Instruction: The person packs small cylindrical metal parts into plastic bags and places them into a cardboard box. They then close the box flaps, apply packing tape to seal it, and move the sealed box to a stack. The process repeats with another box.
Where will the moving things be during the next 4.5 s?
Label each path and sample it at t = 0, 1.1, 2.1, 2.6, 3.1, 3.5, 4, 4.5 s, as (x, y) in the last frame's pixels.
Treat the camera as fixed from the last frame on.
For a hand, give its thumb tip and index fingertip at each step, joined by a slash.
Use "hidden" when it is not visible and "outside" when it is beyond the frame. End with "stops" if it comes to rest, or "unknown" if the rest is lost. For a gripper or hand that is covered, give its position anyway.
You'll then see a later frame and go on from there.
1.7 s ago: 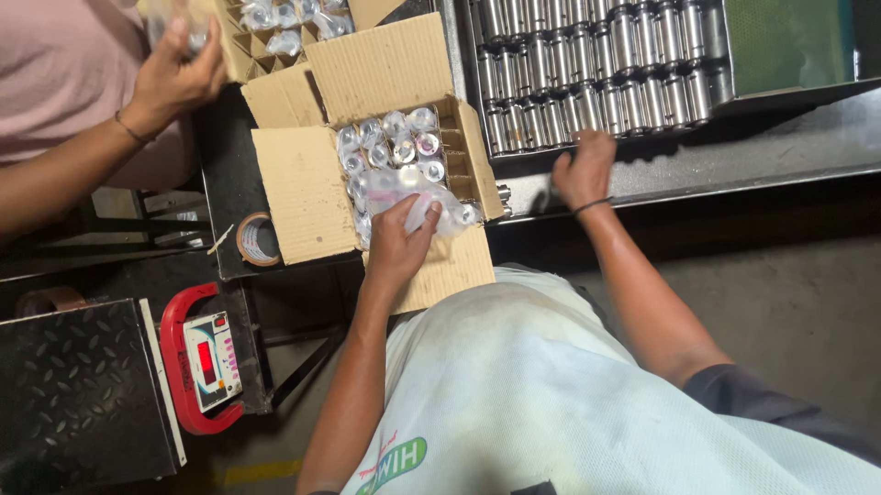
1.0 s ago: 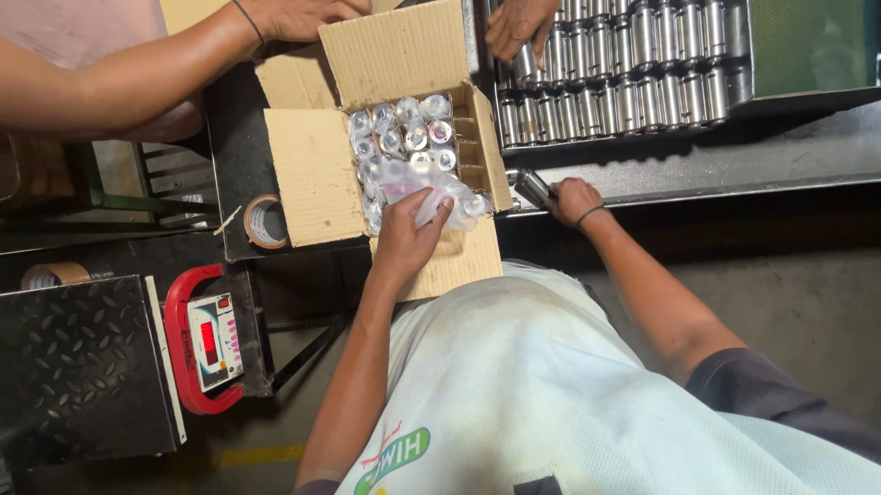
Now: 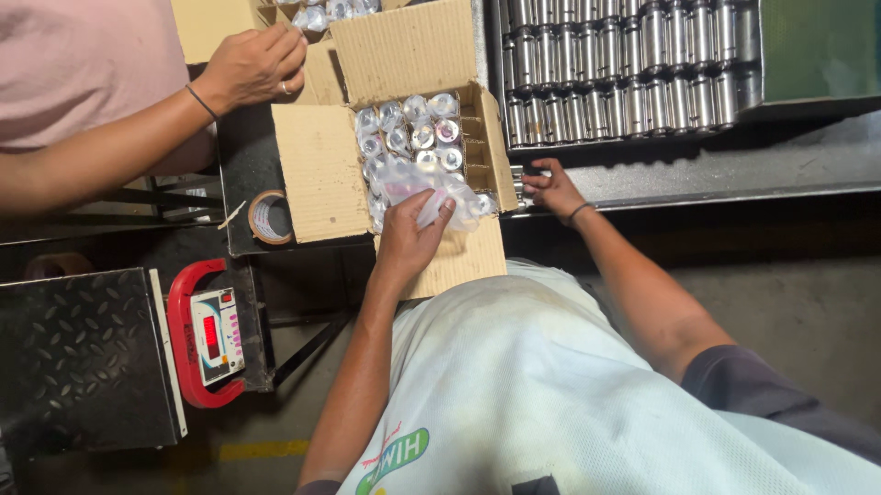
folded bundle of plastic bags: (432, 208) (467, 213) (396, 242) (409, 227) (443, 185) (425, 191) (465, 200) (408, 247)
steel cylindrical part: (531, 175) (477, 174) (477, 149) (480, 163) (483, 181) stops
steel cylindrical part: hidden hidden hidden hidden hidden (610, 115) (496, 196) (471, 151)
clear plastic bag: (424, 190) (445, 166) (475, 143) hidden hidden hidden hidden hidden
clear plastic bag: hidden hidden hidden hidden (459, 204) (465, 203) (445, 187) (466, 151)
left hand: (451, 202)/(442, 207) (463, 221)/(469, 206) (391, 201)/(396, 212) (422, 199)/(425, 188) (455, 186)/(450, 181) (445, 194)/(434, 196) (473, 204)/(475, 188) (407, 204)/(415, 215)
right hand: (525, 194)/(523, 160) (501, 187)/(503, 186) (481, 173)/(493, 163) (456, 190)/(462, 172) (477, 204)/(481, 179) (584, 137)/(614, 130) (515, 210)/(511, 192) (486, 168)/(488, 142)

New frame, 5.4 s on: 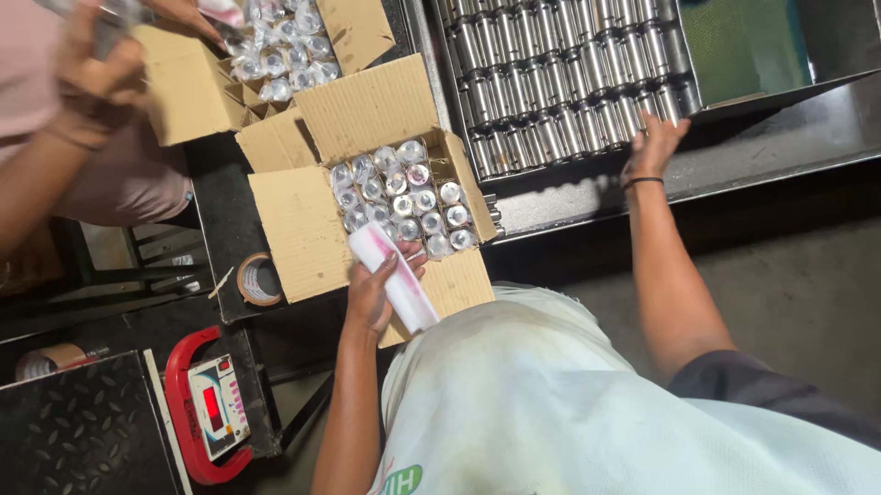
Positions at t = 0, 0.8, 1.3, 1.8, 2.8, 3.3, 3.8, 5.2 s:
folded bundle of plastic bags: (394, 278) (449, 240) (441, 259) (418, 219) (402, 281) (409, 260) (430, 212) (461, 244)
steel cylindrical part: hidden hidden hidden (521, 145) (439, 164) (440, 171) stops
clear plastic bag: hidden hidden (470, 243) (437, 196) (434, 155) hidden hidden hidden
clear plastic bag: hidden hidden hidden hidden hidden hidden (441, 231) (471, 208)
left hand: (394, 252)/(401, 241) (443, 216)/(438, 194) (451, 226)/(457, 226) (432, 213)/(430, 224) (395, 241)/(399, 247) (399, 235)/(397, 219) (433, 216)/(430, 219) (459, 246)/(463, 243)
right hand: (639, 120)/(654, 106) (464, 212)/(463, 214) (464, 246)/(454, 208) (530, 153)/(534, 169) (451, 174)/(444, 156) (415, 217)/(419, 194) (464, 238)/(463, 215) (466, 217)/(453, 204)

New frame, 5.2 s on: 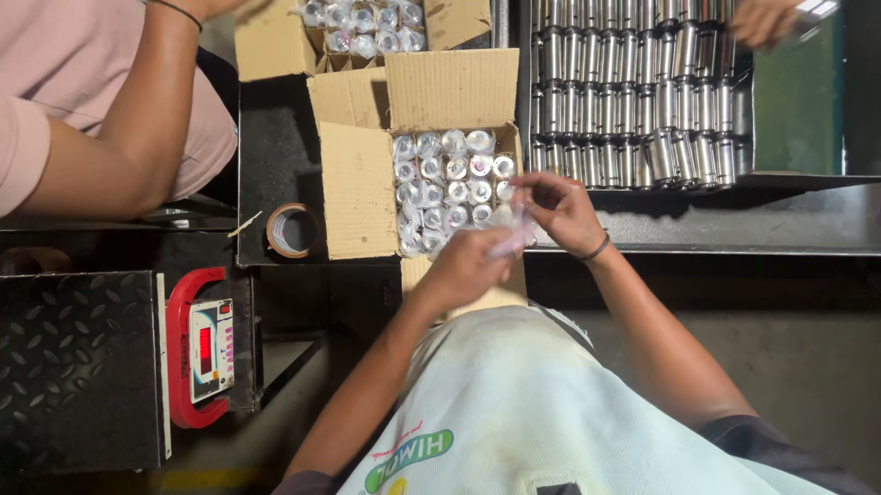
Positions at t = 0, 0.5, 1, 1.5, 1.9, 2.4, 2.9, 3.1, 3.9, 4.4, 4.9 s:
cardboard box with dividers: (456, 190) (456, 190) (463, 192) (424, 246) (417, 249) (422, 247) (434, 239) (429, 245) (423, 247) (431, 246) (424, 239)
brown packing tape roll: (292, 230) (292, 230) (292, 230) (292, 230) (292, 230) (292, 230) (294, 244) (439, 215) (439, 178) (426, 362) (404, 353)
folded bundle of plastic bags: (507, 245) (394, 251) (418, 254) (324, 227) (408, 251) (427, 264) (456, 251) (457, 265) (436, 268) (423, 361) (387, 362)
steel cylindrical part: hidden (526, 136) (511, 146) (511, 146) hidden hidden hidden hidden hidden hidden hidden
clear plastic bag: (520, 213) (521, 128) hidden hidden hidden hidden hidden hidden hidden hidden hidden
left hand: (505, 246)/(507, 244) (414, 243)/(416, 254) (432, 254)/(429, 256) (384, 256)/(302, 203) (396, 245)/(397, 216) (416, 257)/(413, 233) (444, 263)/(435, 236) (449, 264)/(435, 242) (459, 262)/(414, 245) (457, 344)/(434, 334) (441, 308)/(430, 310)
right hand: (510, 221)/(498, 205) (552, 128)/(561, 132) (565, 243)/(534, 246) (475, 193)/(485, 151) (437, 294)/(435, 255) (446, 261)/(442, 203) (329, 255)/(315, 235) (448, 241)/(445, 226) (422, 159)/(423, 149) (377, 183)/(398, 169) (406, 306)/(409, 292)

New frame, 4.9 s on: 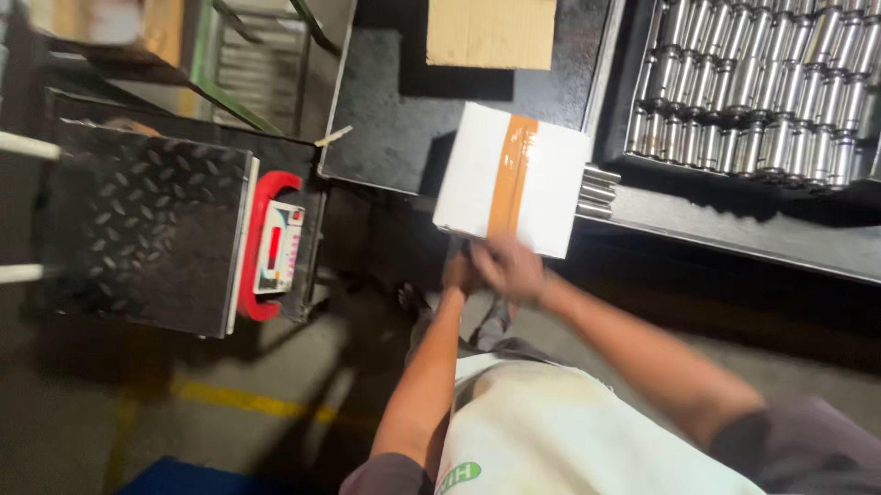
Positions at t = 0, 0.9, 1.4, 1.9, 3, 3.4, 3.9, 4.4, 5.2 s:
cardboard box with dividers: (512, 182) (512, 182) (512, 193) (372, 199) (114, 239) (325, 354) outside outside outside
brown packing tape roll: (458, 293) (419, 274) (301, 64) stops
folded bundle of plastic bags: (439, 305) (381, 297) (448, 267) (365, 300) (101, 291) (412, 366) (692, 433) (644, 485) outside
left hand: (496, 269)/(484, 269) (400, 284)/(402, 286) (451, 229)/(455, 233) (371, 292)/(380, 290) (110, 276)/(100, 265) (354, 338)/(352, 337) (673, 451)/(649, 437) outside/(639, 494) outside
right hand: (478, 247)/(482, 235) (412, 280)/(418, 254) (563, 152)/(559, 144) (416, 79)/(400, 102) (121, 109)/(129, 120) (220, 288)/(226, 297) outside outside outside

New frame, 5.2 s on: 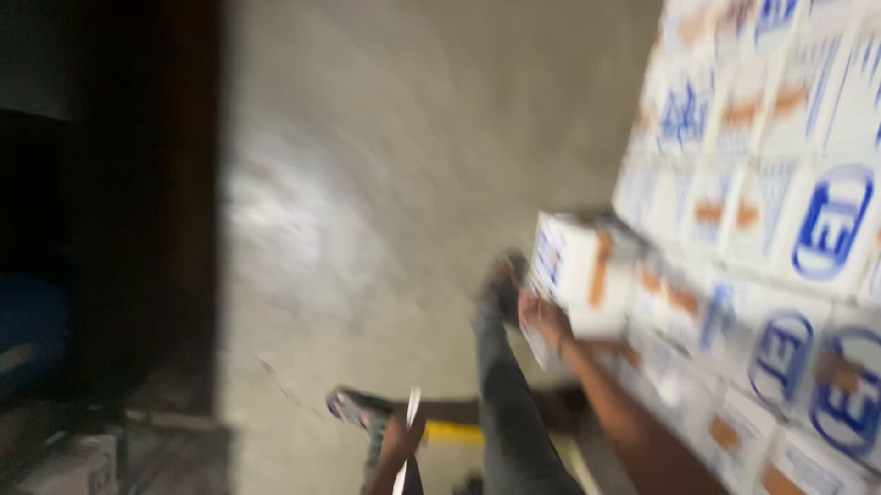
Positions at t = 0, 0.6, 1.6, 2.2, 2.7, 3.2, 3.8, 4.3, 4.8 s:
folded bundle of plastic bags: (409, 426) outside hidden outside outside outside outside outside outside
left hand: (438, 398)/(422, 402) outside outside outside outside outside outside outside outside
right hand: (505, 298)/(499, 285) (166, 450)/(174, 442) outside outside outside outside outside outside outside

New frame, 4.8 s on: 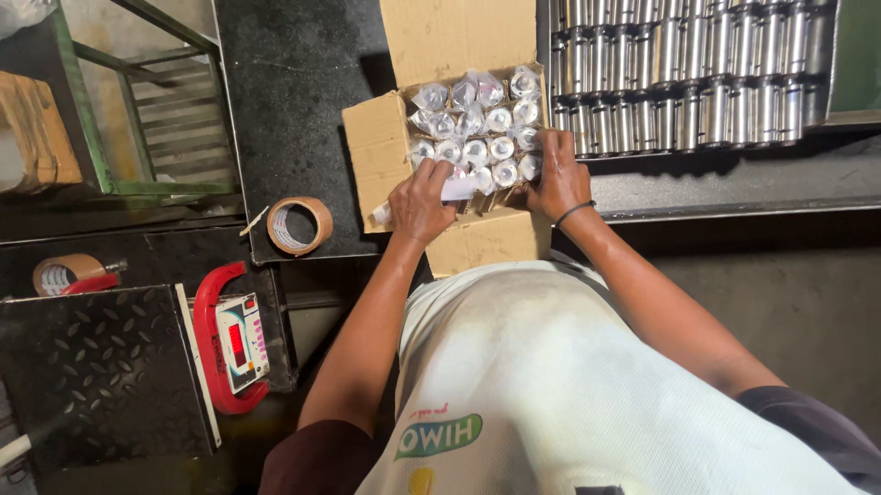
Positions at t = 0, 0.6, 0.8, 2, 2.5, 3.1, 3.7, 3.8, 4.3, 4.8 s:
cardboard box with dividers: (475, 140) (472, 142) (472, 145) (466, 137) (457, 142) (471, 144) (472, 140) (471, 143) (470, 153) (470, 153)
folded bundle of plastic bags: (434, 195) (504, 228) (499, 205) (478, 208) (470, 204) (478, 212) (478, 218) (436, 218) (485, 189) (520, 193)
left hand: (449, 198)/(449, 170) (503, 257)/(496, 208) (500, 242)/(495, 223) (481, 229)/(474, 203) (472, 227)/(459, 202) (481, 217)/(482, 205) (479, 223)/(484, 206) (471, 206)/(466, 195) (486, 173)/(492, 154) (556, 188)/(546, 194)
right hand: (526, 187)/(542, 135) (512, 228)/(506, 203) (515, 234)/(513, 219) (526, 178)/(531, 123) (504, 180)/(504, 126) (522, 162)/(518, 153) (543, 168)/(535, 146) (542, 166)/(537, 152) (519, 171)/(520, 173) (580, 203)/(582, 154)

